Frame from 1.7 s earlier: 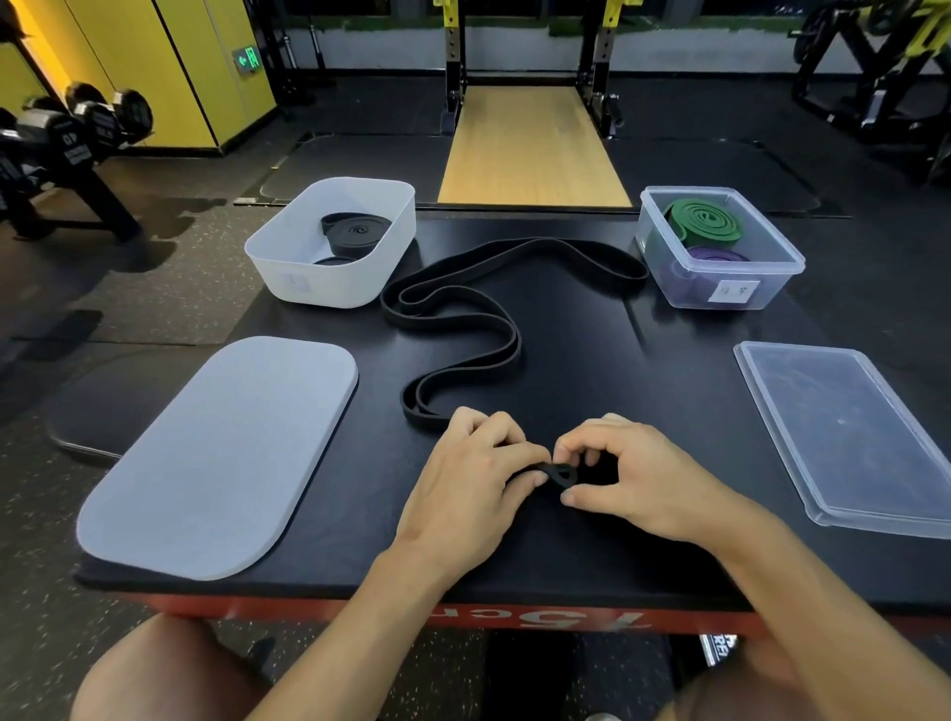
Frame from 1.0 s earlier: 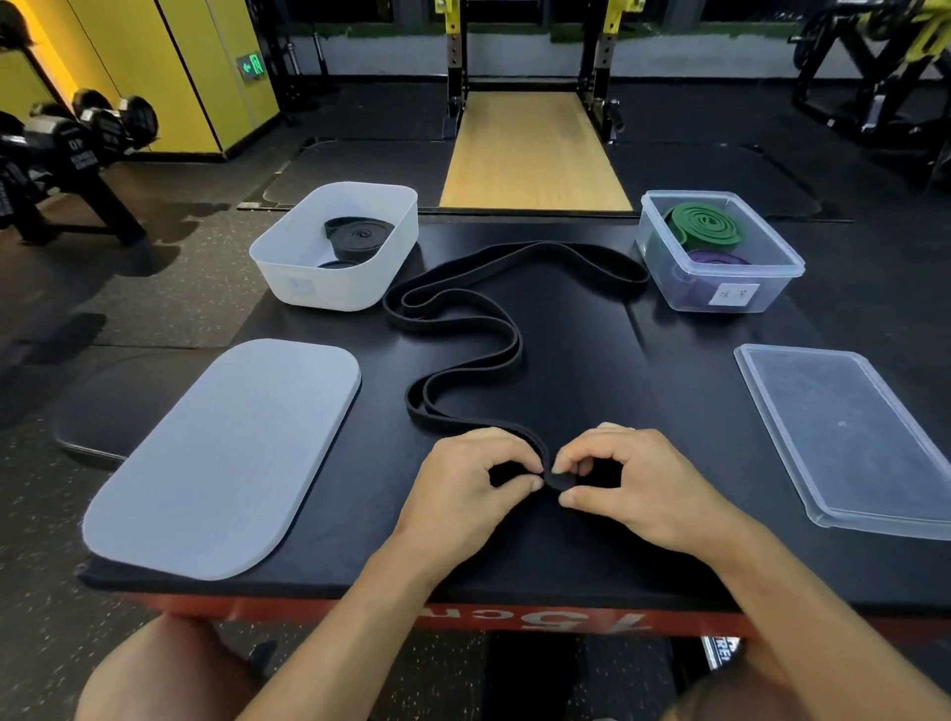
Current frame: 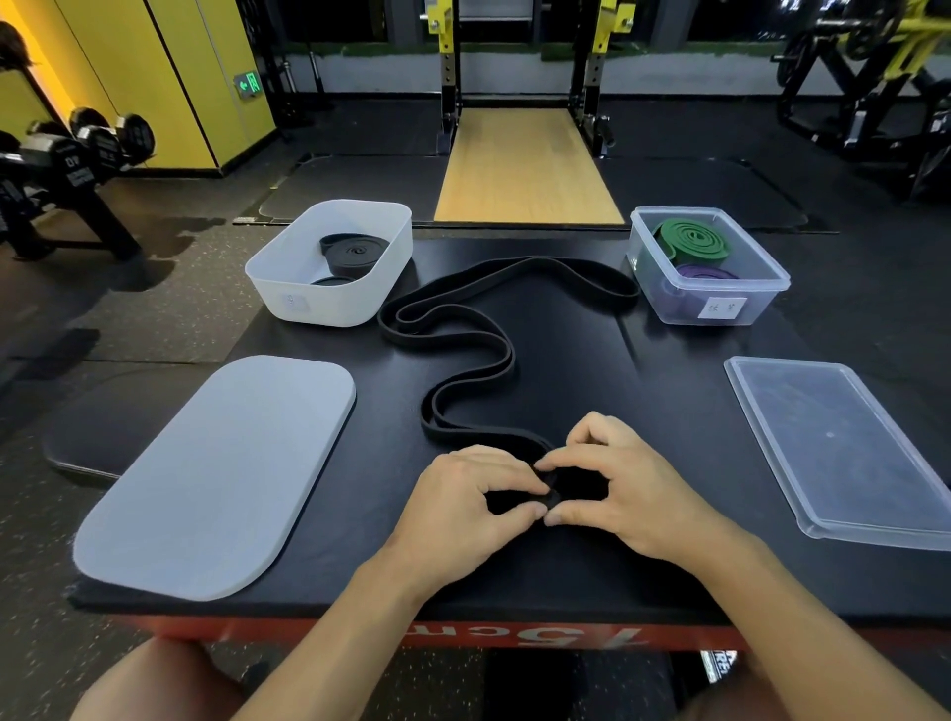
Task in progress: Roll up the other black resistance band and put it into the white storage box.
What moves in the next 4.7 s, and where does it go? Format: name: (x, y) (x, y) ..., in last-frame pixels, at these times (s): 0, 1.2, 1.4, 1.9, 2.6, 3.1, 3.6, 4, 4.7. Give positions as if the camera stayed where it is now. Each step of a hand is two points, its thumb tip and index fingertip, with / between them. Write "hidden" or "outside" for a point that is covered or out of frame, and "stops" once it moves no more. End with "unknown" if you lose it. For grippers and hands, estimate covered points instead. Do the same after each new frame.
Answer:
left hand: (541, 503)/(549, 483) (542, 496)/(534, 484) (541, 487)/(531, 485) (537, 488)/(526, 485) (533, 475)/(518, 482) (539, 466)/(522, 495) (535, 475)/(516, 499) (540, 470)/(527, 502) (512, 497)/(490, 526)
right hand: (543, 518)/(532, 465) (547, 522)/(541, 490) (547, 517)/(547, 479) (539, 518)/(552, 502) (505, 505)/(555, 512) (541, 506)/(531, 477) (542, 516)/(537, 469) (523, 510)/(538, 479) (514, 536)/(500, 492)

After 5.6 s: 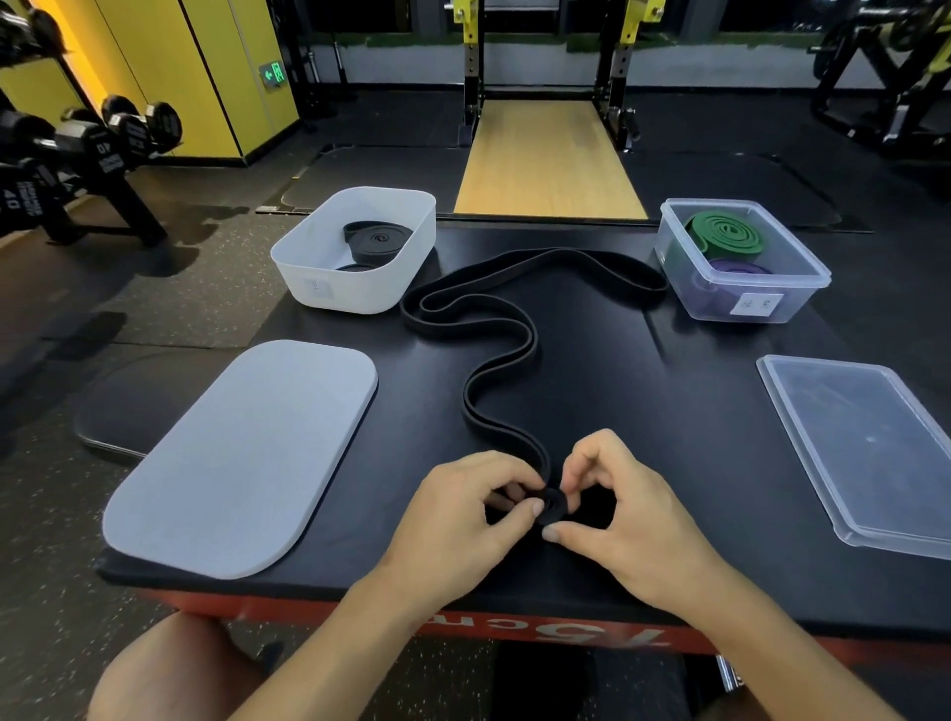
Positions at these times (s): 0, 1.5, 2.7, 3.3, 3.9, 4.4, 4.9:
black resistance band: (522, 357) (543, 356) (539, 339) (539, 339) (532, 350) (531, 351) (530, 375)
left hand: (532, 501)/(547, 486) (549, 495)/(540, 483) (525, 475)/(528, 456) (522, 492)/(532, 443) (527, 492)/(527, 449) (514, 486)/(530, 433) (527, 490)/(527, 427)
right hand: (543, 536)/(569, 484) (523, 519)/(557, 492) (529, 499)/(529, 450) (550, 485)/(553, 450) (547, 488)/(542, 462) (543, 480)/(526, 448) (546, 481)/(539, 456)

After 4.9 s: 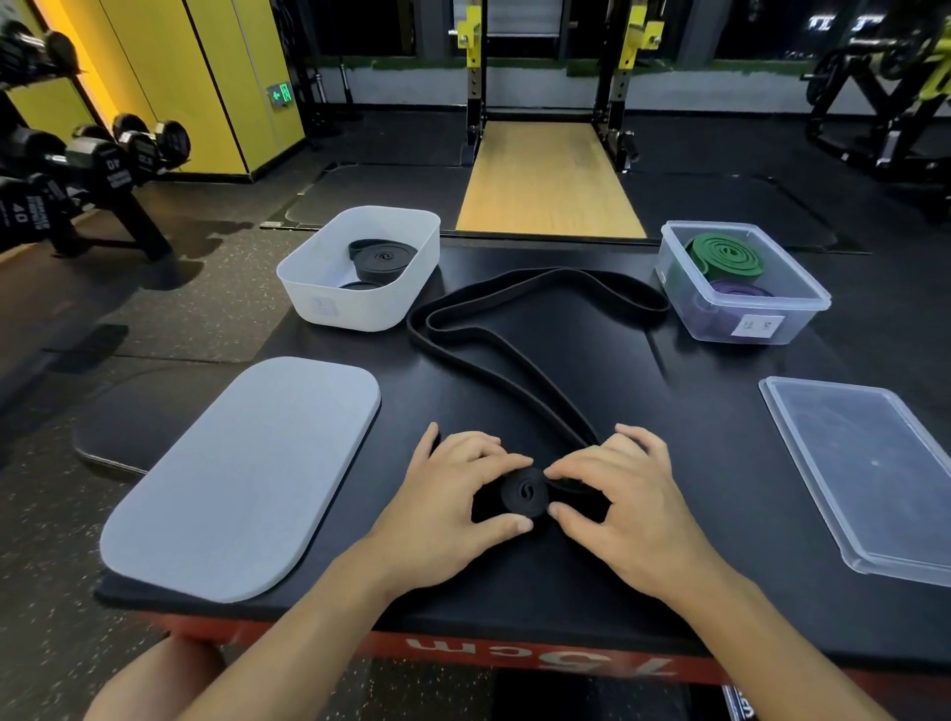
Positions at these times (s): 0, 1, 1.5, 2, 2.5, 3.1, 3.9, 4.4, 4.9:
black resistance band: (535, 395) (531, 397) (536, 413) (543, 417) (529, 486) stops
left hand: (532, 513)/(532, 448) (526, 507)/(531, 465) (542, 512)/(508, 484) (528, 509)/(532, 444) (537, 513)/(536, 447) (536, 506)/(531, 454) (531, 499)/(524, 432) (553, 504)/(505, 476) (526, 497)/(526, 444)
right hand: (551, 503)/(543, 477) (544, 510)/(529, 479) (511, 545)/(523, 482) (521, 525)/(523, 476) (536, 521)/(537, 451) (534, 514)/(533, 456) (534, 510)/(539, 466) (501, 508)/(531, 485) (528, 512)/(535, 413)

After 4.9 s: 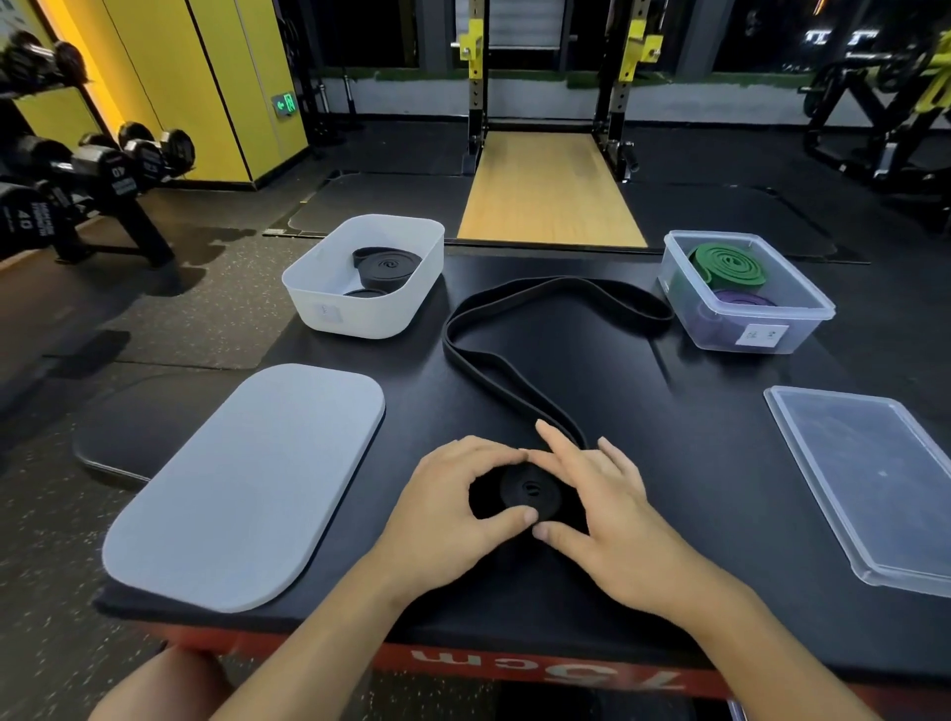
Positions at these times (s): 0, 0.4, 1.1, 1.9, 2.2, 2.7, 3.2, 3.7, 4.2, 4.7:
black resistance band: (530, 491) (532, 493) (531, 490) (532, 491) (541, 494) (545, 507) (543, 506) (537, 499) (526, 497) (536, 506)
left hand: (533, 507)/(532, 454) (544, 512)/(530, 453) (539, 502)/(524, 453) (554, 510)/(531, 455) (533, 474)/(534, 467) (536, 538)/(543, 461) (545, 541)/(550, 462) (564, 527)/(544, 468) (564, 517)/(500, 485) (533, 528)/(536, 451)
right hand: (534, 522)/(541, 422) (536, 526)/(543, 460) (537, 519)/(558, 489) (504, 536)/(565, 484) (515, 517)/(551, 489) (563, 538)/(560, 443) (579, 525)/(573, 471) (505, 556)/(539, 466) (509, 542)/(517, 464) (550, 544)/(544, 442)

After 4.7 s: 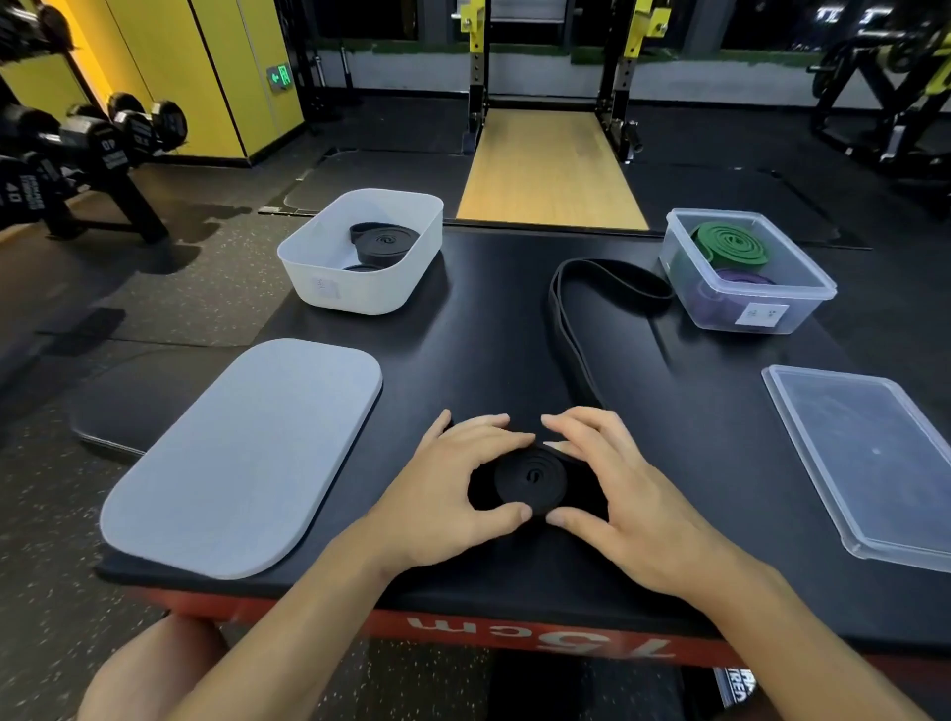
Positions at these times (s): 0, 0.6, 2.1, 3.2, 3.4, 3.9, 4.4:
left hand: (529, 501)/(533, 426) (544, 507)/(528, 432) (537, 476)/(528, 414) (539, 520)/(529, 437) (546, 512)/(514, 454) (545, 495)/(523, 432) (552, 510)/(527, 430)
right hand: (546, 516)/(542, 416) (576, 477)/(576, 459) (544, 529)/(551, 451) (557, 531)/(579, 491) (508, 557)/(550, 481) (531, 523)/(538, 431) (578, 474)/(572, 435)

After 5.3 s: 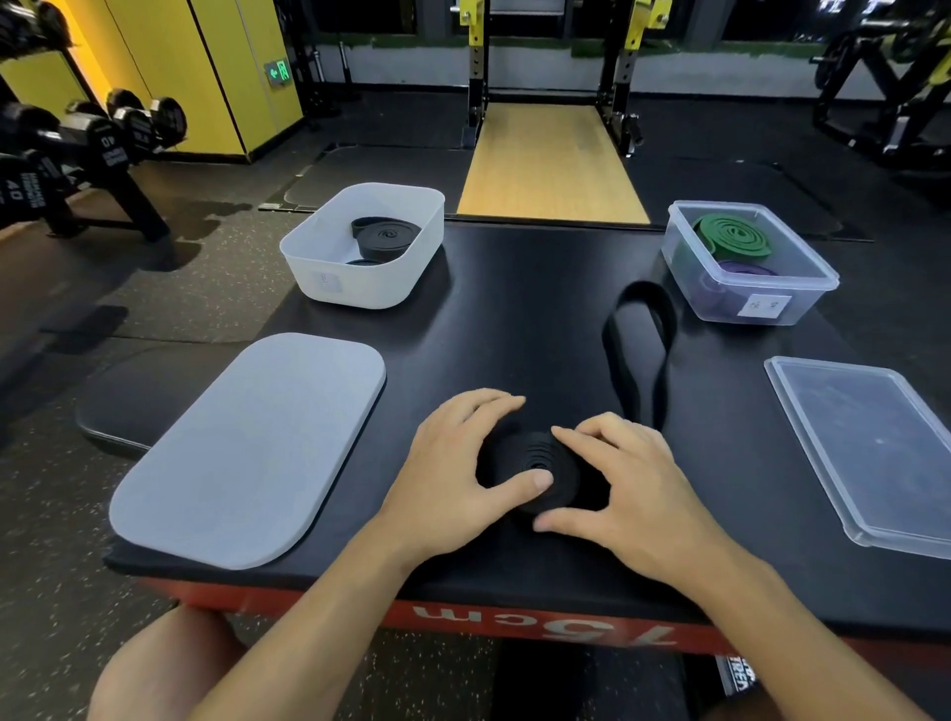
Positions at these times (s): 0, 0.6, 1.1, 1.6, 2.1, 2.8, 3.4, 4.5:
black resistance band: (538, 465) (555, 465) (533, 440) (538, 461) (536, 470) (522, 449) (520, 461) (512, 457)
left hand: (546, 474)/(526, 402) (548, 509)/(551, 437) (557, 473)/(527, 423) (542, 479)/(523, 385) (550, 510)/(540, 418) (558, 497)/(511, 412) (545, 475)/(526, 402) (541, 491)/(515, 410)
right hand: (535, 523)/(546, 424) (592, 487)/(604, 422) (527, 497)/(553, 407) (548, 507)/(545, 398) (590, 454)/(572, 417) (511, 521)/(556, 431) (534, 514)/(528, 414) (493, 529)/(530, 419)

